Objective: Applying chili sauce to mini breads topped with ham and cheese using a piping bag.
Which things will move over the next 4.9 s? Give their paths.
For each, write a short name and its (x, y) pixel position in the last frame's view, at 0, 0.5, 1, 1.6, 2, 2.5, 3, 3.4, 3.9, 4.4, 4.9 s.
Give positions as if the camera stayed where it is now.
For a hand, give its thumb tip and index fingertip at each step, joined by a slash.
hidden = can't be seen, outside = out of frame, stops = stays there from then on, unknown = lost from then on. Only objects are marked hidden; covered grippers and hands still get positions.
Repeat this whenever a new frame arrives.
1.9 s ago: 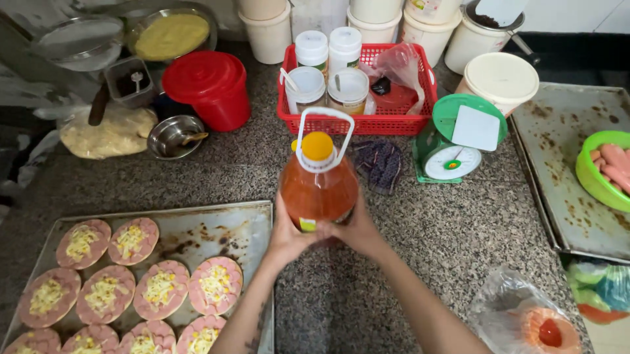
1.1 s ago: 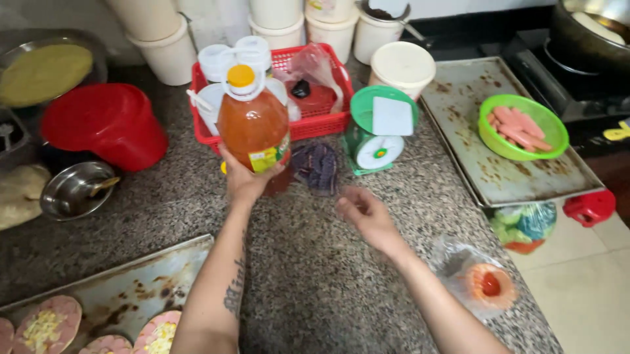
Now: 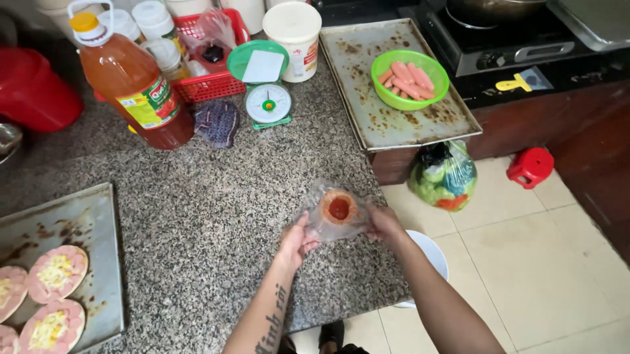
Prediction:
clear piping bag of chili sauce: (338, 210) (342, 197) (342, 154) (254, 154) (155, 170) outside outside outside outside outside outside
left hand: (304, 212)/(310, 217) (300, 187)/(308, 178) (268, 141)/(277, 139) (289, 163)/(280, 151) (208, 172)/(208, 153) (125, 249)/(135, 255) outside outside outside outside outside
right hand: (368, 201)/(363, 216) (377, 181)/(372, 182) (400, 122)/(392, 124) (257, 130)/(238, 117) (172, 199)/(159, 145) outside outside outside outside outside outside

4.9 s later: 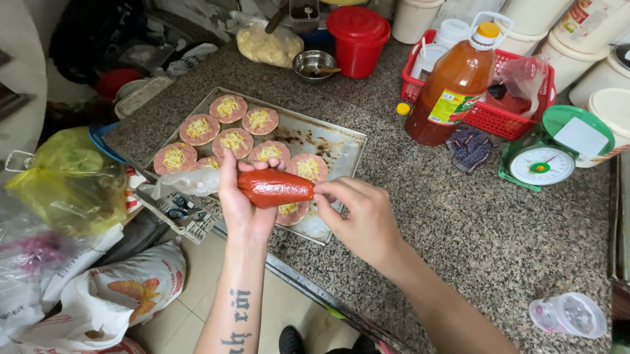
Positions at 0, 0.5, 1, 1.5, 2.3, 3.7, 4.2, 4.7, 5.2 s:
clear piping bag of chili sauce: (264, 187) (264, 188) (239, 193) (201, 201) (277, 184) (339, 156) (330, 145) (320, 142) (306, 131)
metal baking tray of mini breads: (262, 159) (262, 159) (262, 159) (264, 158) (369, 211) (362, 196) stops
left hand: (221, 154)/(245, 172) (213, 159)/(240, 169) (194, 172)/(217, 180) (148, 180)/(171, 190) (240, 156)/(260, 171) (356, 134)/(353, 153) (344, 121)/(344, 140) (322, 105)/(330, 126) (313, 110)/(318, 123)
right hand: (321, 199)/(319, 189) (330, 191)/(337, 186) (344, 181)/(344, 178) (336, 208)/(345, 211) (468, 278)/(474, 281) (401, 161)/(398, 168) (398, 162)/(396, 168) (392, 158)/(389, 166) (386, 156)/(384, 164)

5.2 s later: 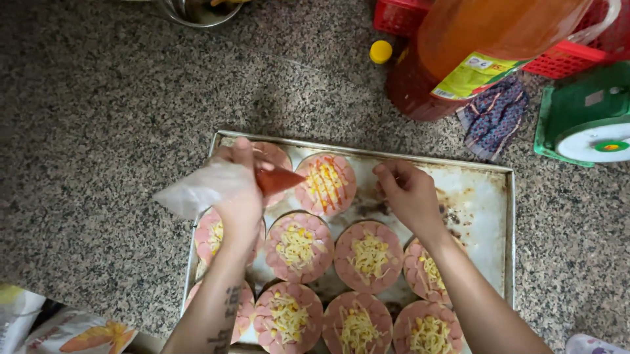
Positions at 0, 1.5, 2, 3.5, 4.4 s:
clear piping bag of chili sauce: (241, 184) (220, 186) (180, 180) (148, 236) (134, 262)
left hand: (241, 141)/(259, 155) (218, 134)/(209, 139) (192, 132)/(209, 157) (164, 188)/(181, 200) (136, 205)/(159, 229)
right hand: (380, 171)/(378, 180) (348, 166)/(343, 172) (345, 167)/(342, 173) (320, 175)/(320, 180) (308, 185)/(310, 189)

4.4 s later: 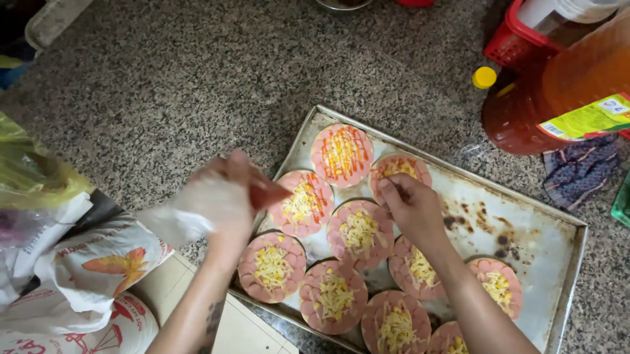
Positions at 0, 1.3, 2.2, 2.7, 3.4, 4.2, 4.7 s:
clear piping bag of chili sauce: (219, 205) (201, 227) (209, 287) (182, 286) (182, 291) (261, 252) (340, 237)
left hand: (239, 153)/(243, 182) (193, 184)/(220, 201) (208, 229)/(221, 248) (185, 235)/(202, 257) (197, 238)/(214, 262) (259, 207)/(277, 227) (377, 196)/(375, 223)
right hand: (383, 184)/(380, 189) (367, 191)/(365, 195) (353, 201)/(352, 203) (347, 202)/(344, 202) (343, 206)/(342, 206) (407, 206)/(403, 206) (457, 229)/(448, 232)

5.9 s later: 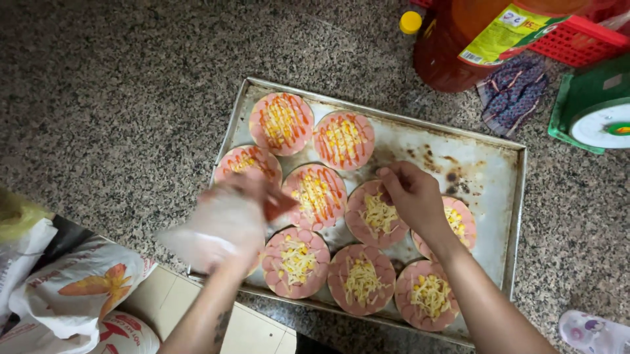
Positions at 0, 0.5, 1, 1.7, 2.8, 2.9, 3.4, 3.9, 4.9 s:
clear piping bag of chili sauce: (236, 218) (223, 219) (221, 216) (393, 240) (359, 254) (332, 228) (332, 246) (334, 253) (481, 254)
left hand: (244, 160)/(264, 187) (244, 170)/(260, 195) (217, 175)/(229, 190) (410, 189)/(407, 214) (356, 174)/(364, 195) (355, 175)/(361, 195) (361, 193)/(348, 224) (346, 190)/(351, 218) (507, 194)/(495, 223)
right hand: (383, 172)/(380, 176) (379, 170)/(375, 175) (402, 177)/(398, 182) (492, 212)/(481, 213) (480, 198)/(469, 201) (480, 198)/(470, 200) (470, 199)/(462, 200) (501, 203)/(493, 201) (513, 226)/(545, 209)

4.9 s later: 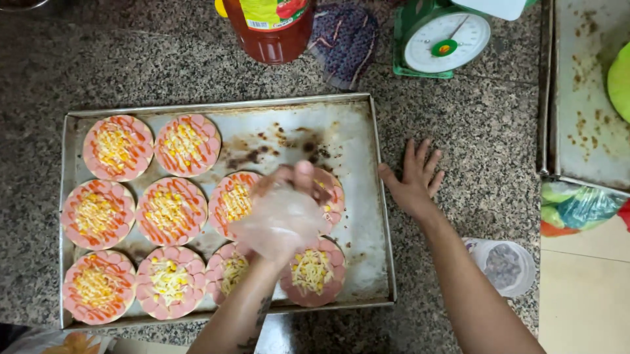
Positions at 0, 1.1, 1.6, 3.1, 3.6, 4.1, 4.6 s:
clear piping bag of chili sauce: (283, 216) (258, 228) (241, 222) (259, 286) (250, 304) (258, 331) (241, 325)
left hand: (288, 149)/(301, 179) (245, 148)/(262, 178) (240, 154)/(256, 184) (273, 232)/(279, 253) (263, 239)/(278, 264) (248, 242)/(271, 270) (245, 251)/(261, 274)
right hand: (379, 168)/(414, 140) (376, 164)/(410, 138) (375, 161)/(409, 134) (375, 161)/(409, 135) (391, 158)/(404, 141) (365, 175)/(366, 164) (349, 181)/(349, 169)

